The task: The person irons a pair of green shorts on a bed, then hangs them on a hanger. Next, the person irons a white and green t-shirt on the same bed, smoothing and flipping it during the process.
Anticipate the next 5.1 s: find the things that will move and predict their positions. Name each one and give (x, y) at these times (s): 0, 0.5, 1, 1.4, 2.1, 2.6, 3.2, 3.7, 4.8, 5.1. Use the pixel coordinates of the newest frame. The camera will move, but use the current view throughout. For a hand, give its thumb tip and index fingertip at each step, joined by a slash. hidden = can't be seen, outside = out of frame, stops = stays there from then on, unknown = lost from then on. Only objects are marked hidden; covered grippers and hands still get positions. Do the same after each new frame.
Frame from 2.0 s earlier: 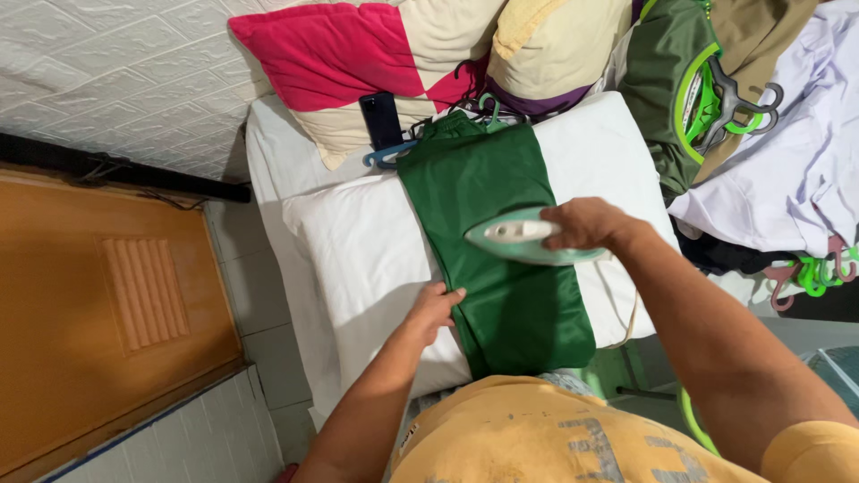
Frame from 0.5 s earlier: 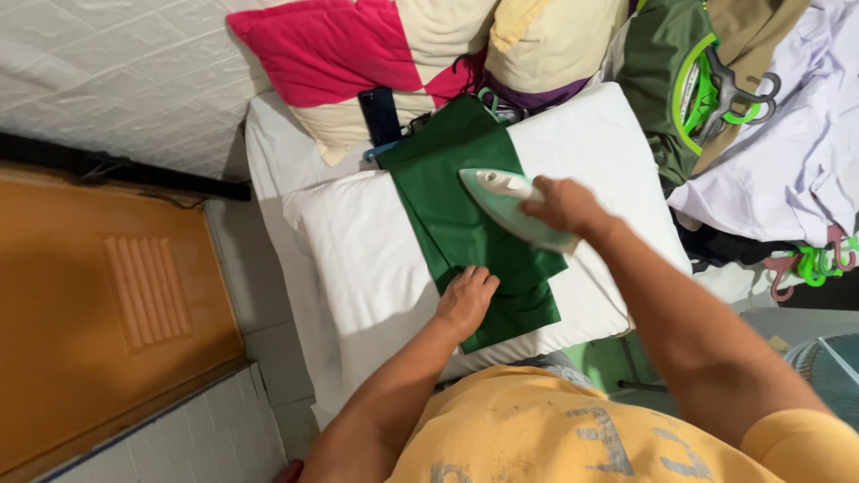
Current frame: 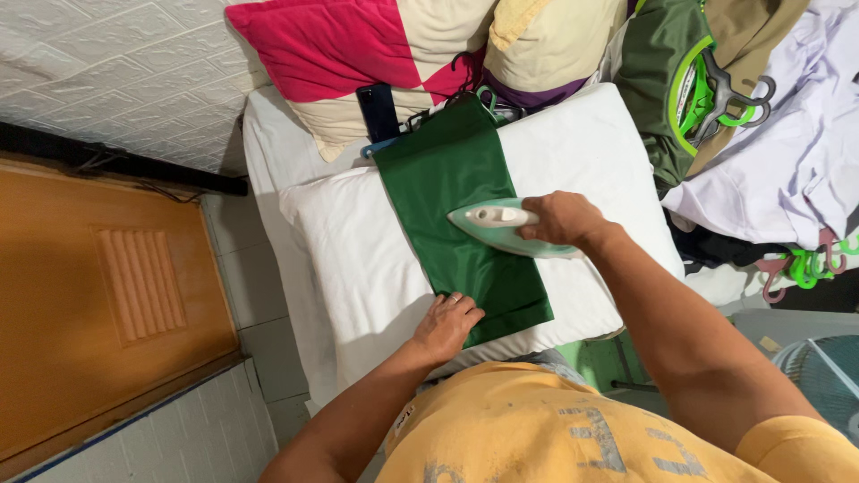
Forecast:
green track pants: (463, 215) (458, 217) (464, 222) (463, 229) (455, 219) (462, 224) (475, 218) (484, 206) (482, 229) (486, 219)
teal and white clothes iron: (510, 227) (484, 283) (580, 307) (549, 279) (467, 273) (552, 299) (654, 179) (635, 217) stops
left hand: (462, 324)/(478, 314) (454, 352)/(461, 345) (474, 328)/(481, 313) (471, 331)/(487, 320) (415, 327)/(422, 313) (460, 347)/(469, 307) (471, 310)/(488, 293) (500, 288)/(514, 261) (546, 311)/(542, 288) (492, 296)/(503, 277)
right hand: (522, 233)/(525, 212) (495, 297)/(499, 279) (587, 307)/(613, 295) (554, 276)/(580, 279) (472, 267)/(492, 250) (562, 305)/(580, 284) (624, 216)/(632, 191) (603, 253)/(604, 259) (582, 292)/(530, 277) (551, 267)/(538, 251)

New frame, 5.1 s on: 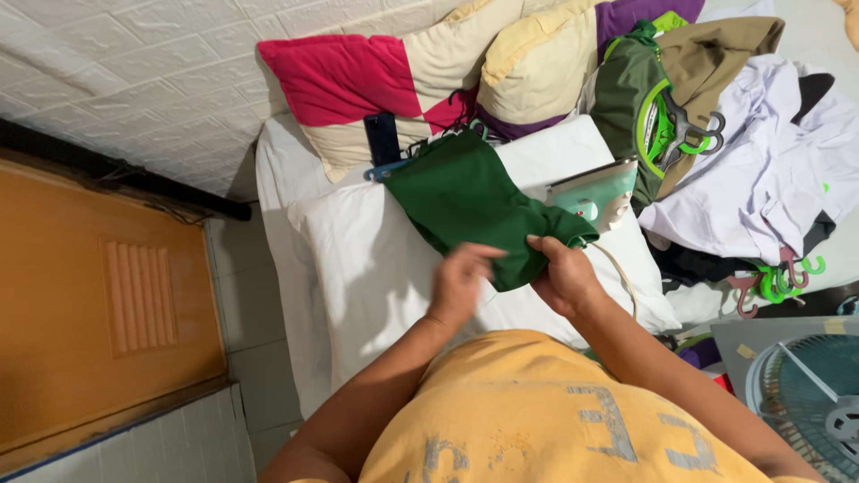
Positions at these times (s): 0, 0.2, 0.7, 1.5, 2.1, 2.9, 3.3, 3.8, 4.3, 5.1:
green track pants: (476, 204) (495, 219) (604, 268) (504, 262) (547, 280) (477, 254) (487, 255) (470, 239) (467, 235) (528, 288)
left hand: (481, 266)/(491, 251) (404, 222)/(449, 220) (432, 158)/(433, 147) (464, 240)/(457, 219) (473, 251)/(492, 241) (431, 226)/(461, 209) (451, 229)/(485, 210) unknown
right hand: (532, 239)/(521, 228) (550, 260)/(537, 231) (764, 361)/(754, 361) (538, 278)/(527, 265) (619, 272)/(583, 214) (548, 227)/(541, 207) (558, 219)/(546, 199) (570, 312)/(560, 302) (656, 314)/(659, 276) (671, 397)/(666, 382)

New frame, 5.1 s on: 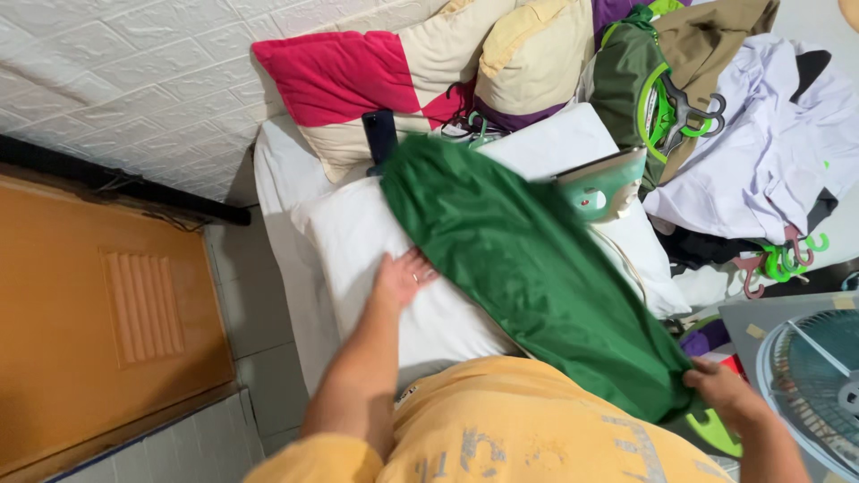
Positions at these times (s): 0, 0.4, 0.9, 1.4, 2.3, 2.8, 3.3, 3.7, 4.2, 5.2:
green track pants: (530, 275) (536, 263) (511, 246) (500, 240) (487, 228) (483, 231) (502, 221) (489, 223) (480, 195) (500, 211)
teal and white clothes iron: (601, 188) (601, 188) (601, 188) (605, 177) (501, 209) (539, 212) (470, 243) (539, 244) (601, 242) (472, 239)
left hand: (395, 247)/(422, 248) (425, 221)/(427, 221) (424, 223)/(416, 220) (412, 223)/(403, 220) (424, 236)/(421, 229) (414, 235)/(410, 229) (395, 223)/(405, 230) (418, 203)/(419, 210) (392, 116)/(394, 124) (382, 263)/(387, 258)
right hand: (678, 374)/(672, 361) (679, 371)/(672, 372) (606, 253)/(634, 227) (607, 209)/(631, 209) (499, 212)/(515, 212) (536, 219)/(561, 224) (473, 258)/(489, 248) (544, 252)/(565, 256) (615, 275)/(619, 266) (482, 260)/(491, 248)

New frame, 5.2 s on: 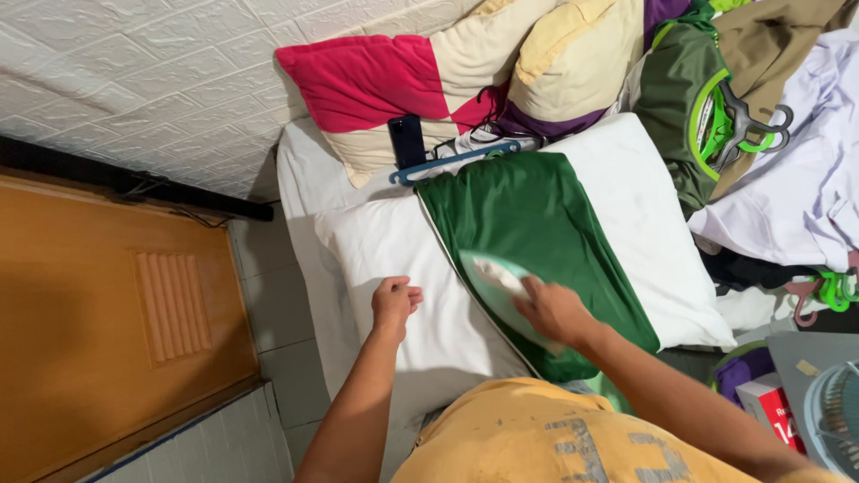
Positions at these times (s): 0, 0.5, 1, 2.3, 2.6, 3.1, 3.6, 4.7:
green track pants: (537, 248) (522, 253) (532, 258) (527, 238) (499, 249) (510, 252) (504, 243) (515, 252)
teal and white clothes iron: (510, 295) (571, 290) (593, 209) (505, 284) (547, 245) (560, 224) (582, 295) (490, 253)
left hand: (405, 288)/(410, 282) (474, 281)/(472, 286) (482, 253)/(487, 248) (403, 268)/(401, 263) (459, 268)/(460, 269) (468, 257)/(466, 258) (445, 169)/(445, 168) (469, 316)/(475, 319)
right hand: (515, 302)/(524, 287) (574, 294)/(591, 289) (597, 204)/(620, 197) (507, 293)/(520, 280) (547, 243)/(566, 240) (559, 219)/(581, 216) (586, 300)/(602, 284) (485, 253)/(505, 244)

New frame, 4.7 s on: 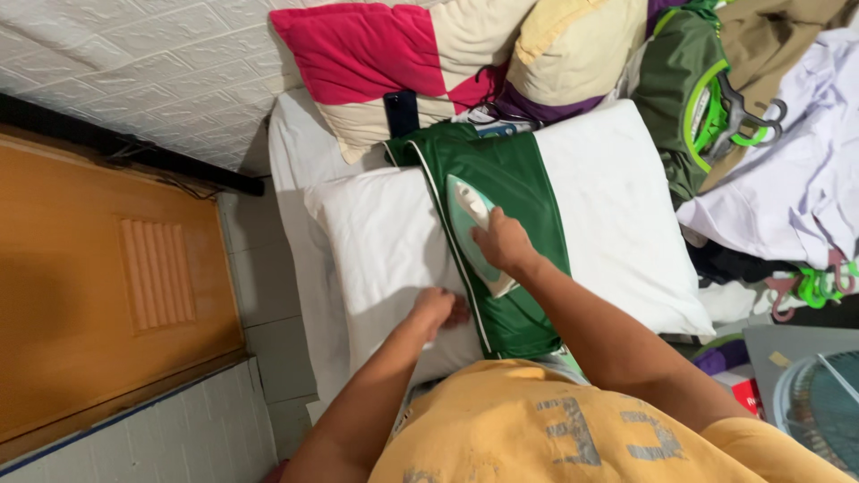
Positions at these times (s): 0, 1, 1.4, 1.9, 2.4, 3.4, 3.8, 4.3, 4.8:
green track pants: (510, 228) (510, 228) (511, 246) (532, 214) (523, 265) (588, 284) (574, 269) (555, 200) (496, 352)
teal and white clothes iron: (481, 232) (543, 342) (669, 248) (661, 225) (685, 282) stops
left hand: (456, 296)/(463, 300) (444, 276)/(447, 278) (468, 251)/(466, 254) (512, 207)/(515, 181) (541, 322)/(560, 343) (558, 332)/(572, 269) (472, 252)/(486, 230) outside/(266, 8) (393, 110)/(425, 68)
right hand: (476, 234)/(497, 225) (551, 357)/(551, 335) (658, 274)/(665, 251) (628, 251)/(645, 230) (556, 266)/(540, 255) (563, 276)/(573, 229) (627, 194)/(639, 165) (839, 27)/outside (592, 303)/(541, 327)

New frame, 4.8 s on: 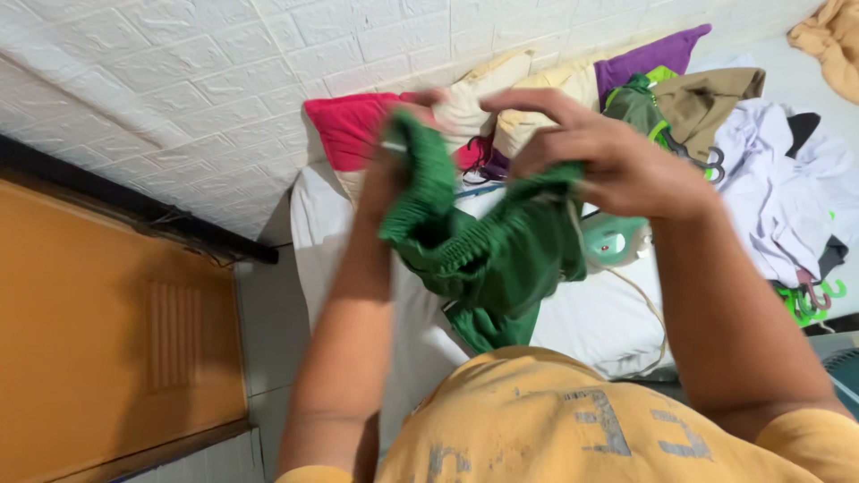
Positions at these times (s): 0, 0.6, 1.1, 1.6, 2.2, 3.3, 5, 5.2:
green track pants: (494, 241) (534, 191) (577, 157) (582, 200) (560, 224) (545, 207) (486, 233) (501, 274)
left hand: (421, 135)/(438, 114) (466, 264)/(475, 266) (424, 191)/(402, 156) (470, 233)/(478, 244) (431, 185)/(454, 180) (451, 273)/(459, 261) (410, 222)/(399, 209) (435, 308)/(445, 309)
right hand: (546, 214)/(517, 219) (597, 151)/(597, 132) (774, 156)/(752, 118) (692, 185)/(663, 153) (695, 227)/(701, 215) (728, 27)/(733, 9) (573, 195)/(577, 189) (557, 286)/(546, 284)

